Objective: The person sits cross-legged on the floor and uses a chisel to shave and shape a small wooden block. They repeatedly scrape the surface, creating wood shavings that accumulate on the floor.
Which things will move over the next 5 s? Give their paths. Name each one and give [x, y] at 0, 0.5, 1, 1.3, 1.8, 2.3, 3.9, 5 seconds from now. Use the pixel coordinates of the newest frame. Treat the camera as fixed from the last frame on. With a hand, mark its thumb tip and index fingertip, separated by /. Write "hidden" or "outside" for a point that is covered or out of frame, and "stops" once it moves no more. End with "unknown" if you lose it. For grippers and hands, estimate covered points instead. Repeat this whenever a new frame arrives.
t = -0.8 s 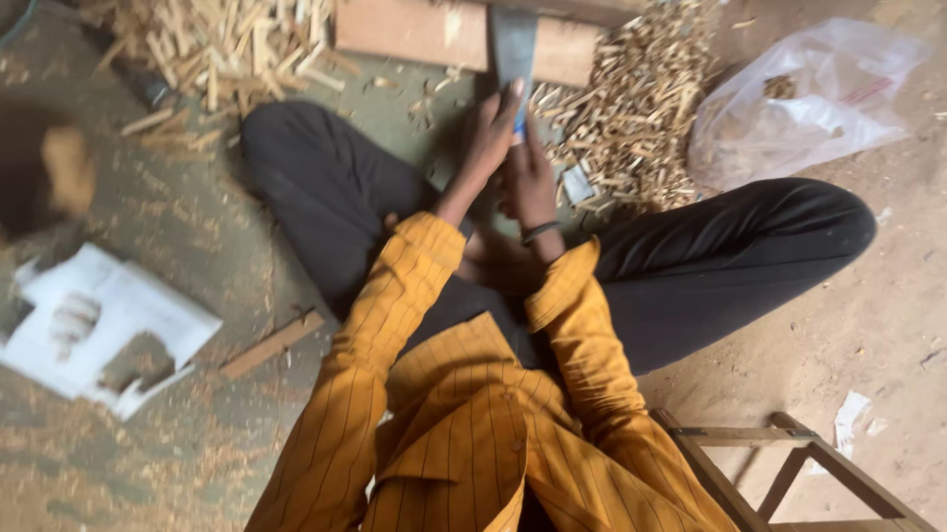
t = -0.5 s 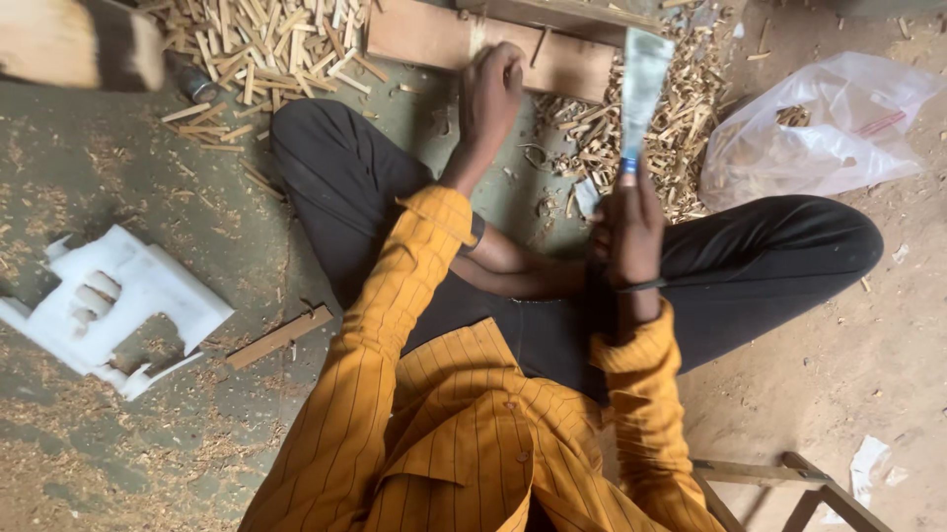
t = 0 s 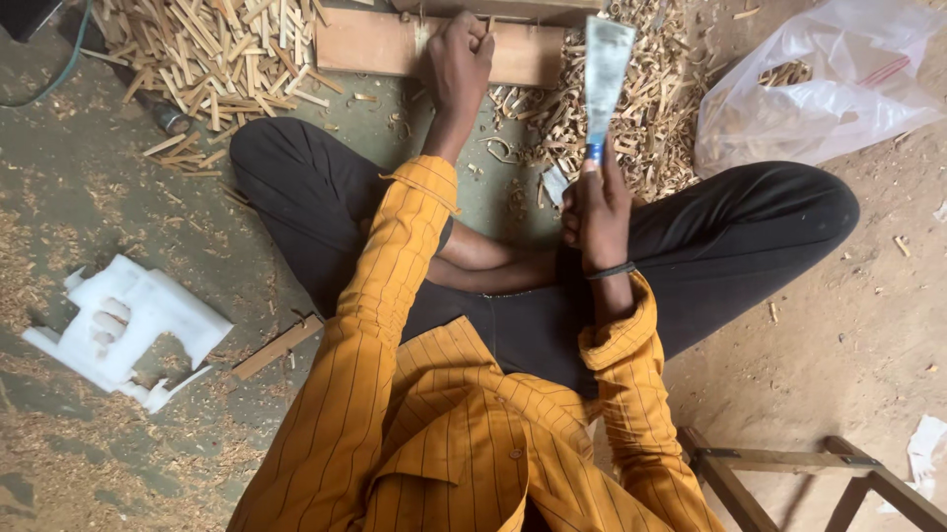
wide-bladed chisel with blue collar: [599, 118] [501, 137] [502, 105] [525, 96] [783, 83] [717, 115] [692, 114] [692, 103]
small wooden stick: [490, 27] [487, 40] [487, 40] [487, 40] [457, 44] [468, 38] hidden [483, 43]
left hand: [494, 31]/[480, 36] [491, 142]/[502, 159] [512, 99]/[515, 129] [488, 74]/[481, 101] [428, 42]/[425, 38] [463, 45]/[455, 37] outside [441, 73]/[438, 49]
right hand: [590, 169]/[605, 133] [504, 188]/[520, 144] [501, 147]/[515, 110] [532, 142]/[528, 115] [755, 131]/[783, 94] [726, 127]/[701, 146] [696, 135]/[687, 109] [696, 125]/[685, 122]

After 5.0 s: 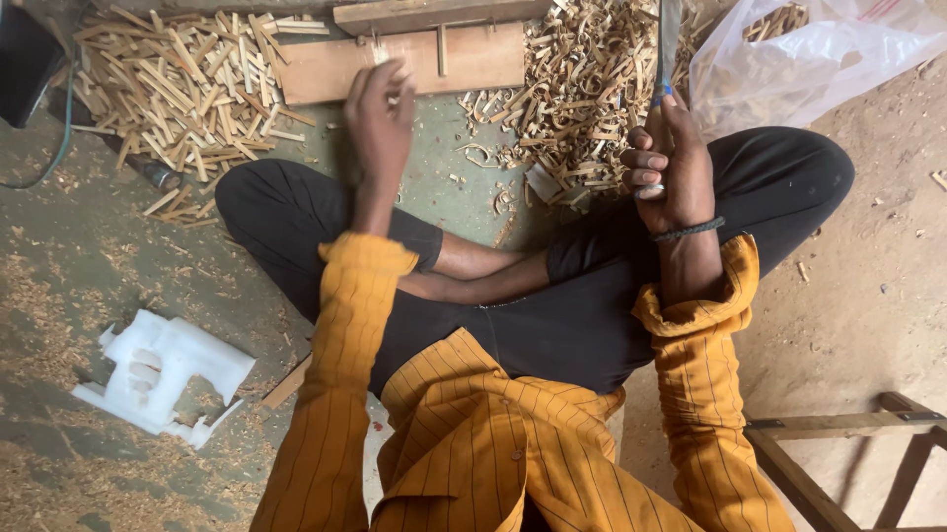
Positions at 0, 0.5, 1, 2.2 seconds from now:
left hand: [408, 86]/[401, 63] [218, 162]/[222, 161] [245, 150]/[253, 155] [398, 107]/[399, 88]

